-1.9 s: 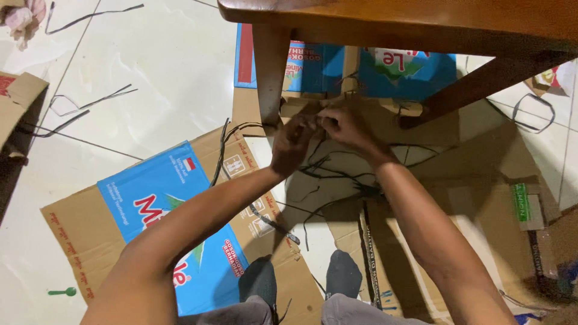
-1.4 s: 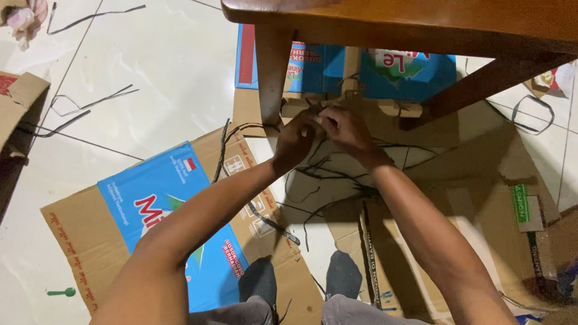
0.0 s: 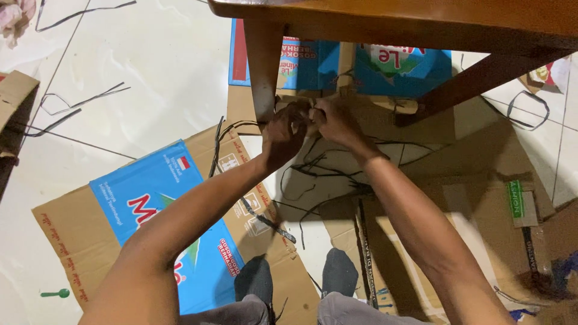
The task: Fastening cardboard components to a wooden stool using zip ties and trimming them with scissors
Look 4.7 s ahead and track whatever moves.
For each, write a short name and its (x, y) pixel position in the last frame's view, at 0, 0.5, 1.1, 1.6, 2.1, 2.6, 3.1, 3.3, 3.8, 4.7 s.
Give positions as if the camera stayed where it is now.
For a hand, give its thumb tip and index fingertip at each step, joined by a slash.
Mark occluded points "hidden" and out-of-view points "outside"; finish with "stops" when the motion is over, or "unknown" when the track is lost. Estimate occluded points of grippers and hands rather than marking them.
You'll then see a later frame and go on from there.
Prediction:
black plastic tie strip: (311, 110) (312, 111) (316, 103) (316, 99) (313, 97) (313, 103) stops
left hand: (307, 126)/(297, 105) (324, 117)/(313, 113) (309, 129)/(307, 117) (315, 110)/(322, 103) (303, 109)/(316, 97) (311, 111)/(313, 109) (308, 107)/(313, 109) (307, 111)/(314, 114) (305, 93)/(301, 104) (308, 103)/(308, 99)
right hand: (316, 122)/(314, 107) (311, 107)/(313, 104) (329, 81)/(330, 76) (310, 74)/(321, 71) (314, 56)/(317, 42) (308, 88)/(320, 92) (313, 91)/(324, 100) (314, 94)/(314, 102) (312, 111)/(314, 106) (316, 109)/(314, 104)

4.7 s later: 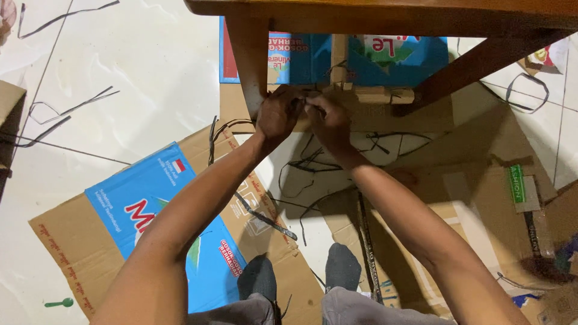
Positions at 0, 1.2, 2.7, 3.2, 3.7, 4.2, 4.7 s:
red-handled scissors: hidden (389, 184) (389, 184) (383, 184) (380, 191) (376, 172) (334, 151)
black plastic tie strip: (304, 99) (311, 108) (315, 121) (308, 110) (306, 111) (308, 108) (303, 107)
left hand: (300, 100)/(300, 96) (308, 106)/(304, 90) (301, 111)/(318, 92) (313, 130)/(312, 129) (307, 134)/(309, 133) (309, 123)/(312, 115) (301, 117)/(302, 125)
right hand: (309, 105)/(307, 101) (316, 115)/(319, 115) (322, 154)/(318, 149) (358, 193)/(365, 193) (384, 211)/(396, 214) (378, 193)/(370, 181) (343, 164)/(333, 159)

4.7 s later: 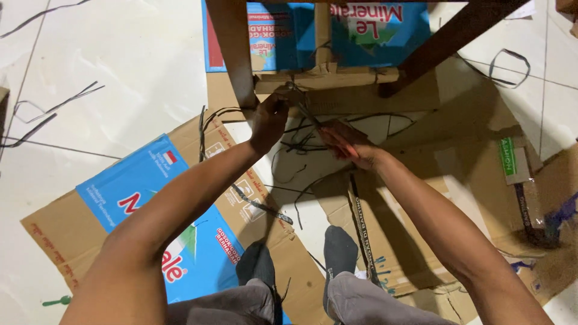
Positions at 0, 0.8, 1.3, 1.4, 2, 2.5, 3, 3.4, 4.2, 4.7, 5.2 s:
red-handled scissors: (322, 129) (314, 119) (309, 114) (308, 112) (308, 116) (307, 110) (308, 114) (339, 153) (354, 167) stops
black plastic tie strip: (289, 88) (290, 91) (286, 91) (285, 92) (285, 94) (286, 90) (301, 83) stops
black plastic tie strip: hidden hidden hidden hidden hidden hidden hidden (321, 131) (336, 128) (353, 125) (345, 113)
left hand: (287, 97)/(289, 105) (285, 99)/(287, 102) (285, 98)/(286, 105) (285, 96)/(287, 104) (283, 101)/(286, 106) (283, 96)/(284, 104) (301, 133)/(299, 130) (303, 125)/(304, 118) (334, 112)/(331, 117) (348, 82)/(354, 72) (344, 60)/(339, 66)
right hand: (332, 142)/(322, 140) (320, 123)/(312, 124) (318, 119)/(311, 123) (318, 119)/(310, 124) (312, 117)/(307, 126) (313, 108)/(308, 120) (303, 126)/(301, 124) (333, 147)/(341, 138) (352, 150)/(354, 161) (357, 161)/(368, 162) (355, 136)/(352, 132)

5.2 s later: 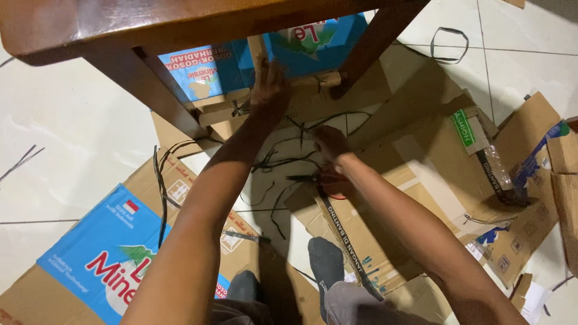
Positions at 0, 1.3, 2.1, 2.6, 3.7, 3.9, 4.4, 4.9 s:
black plastic tie strip: (299, 126) (291, 125) (288, 121) (283, 130) (289, 131) (290, 130) (286, 126) (289, 132)
left hand: (282, 79)/(279, 86) (281, 118)/(279, 111) (298, 111)/(290, 90) (287, 129)/(287, 123) (287, 149)/(283, 149) (291, 141)/(287, 140) (291, 131)/(290, 128) (274, 130)/(284, 127)
right hand: (316, 145)/(313, 141) (296, 123)/(293, 131) (294, 123)/(292, 127) (282, 123)/(281, 126) (291, 115)/(293, 113) (292, 118)/(291, 117) (286, 137)/(285, 126) (293, 127)/(294, 123)

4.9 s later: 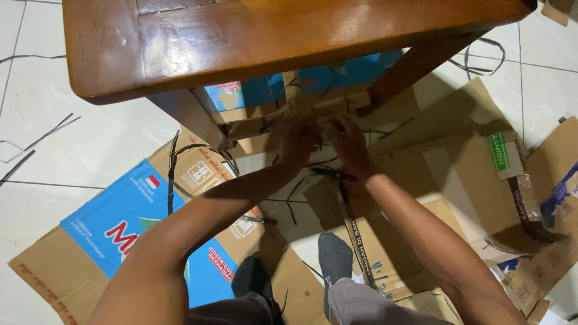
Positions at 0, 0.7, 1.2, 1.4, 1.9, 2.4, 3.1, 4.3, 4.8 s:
black plastic tie strip: (319, 129) (321, 126) (318, 122) (316, 122) (320, 123) (316, 122) (316, 119) (316, 117) (318, 122)
left hand: (303, 125)/(313, 124) (315, 134)/(314, 132) (319, 115)/(315, 118) (316, 115)/(310, 117) (320, 121)/(313, 119) (314, 122)/(306, 117) (313, 125)/(305, 115) (315, 126)/(311, 105) (323, 131)/(319, 113)
right hand: (325, 125)/(326, 121) (324, 115)/(327, 115) (313, 112)/(310, 115) (315, 120)/(315, 124) (321, 118)/(323, 114) (320, 125)/(320, 115) (314, 115)/(320, 113) (316, 120)/(317, 119) (322, 122)/(321, 118)

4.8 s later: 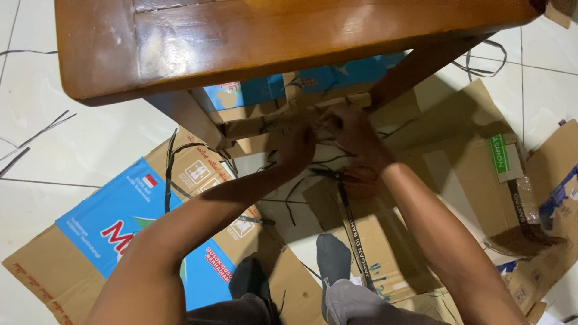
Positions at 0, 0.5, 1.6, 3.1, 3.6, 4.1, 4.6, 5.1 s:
black plastic tie strip: (319, 121) (315, 116) (319, 115) (319, 112) (321, 107) (318, 109) (320, 108) (323, 108)
left hand: (323, 131)/(320, 112) (322, 128)/(318, 112) (330, 122)/(326, 109) (318, 100)/(313, 92) (315, 101)/(309, 96) (317, 100)/(310, 97) (323, 99)/(316, 97) (320, 104)/(313, 104)
right hand: (323, 121)/(322, 117) (325, 104)/(328, 108) (328, 115)/(326, 115) (326, 117)/(323, 117) (326, 112)/(331, 115) (318, 119)/(330, 117) (323, 122)/(321, 119) (325, 118)/(330, 115)

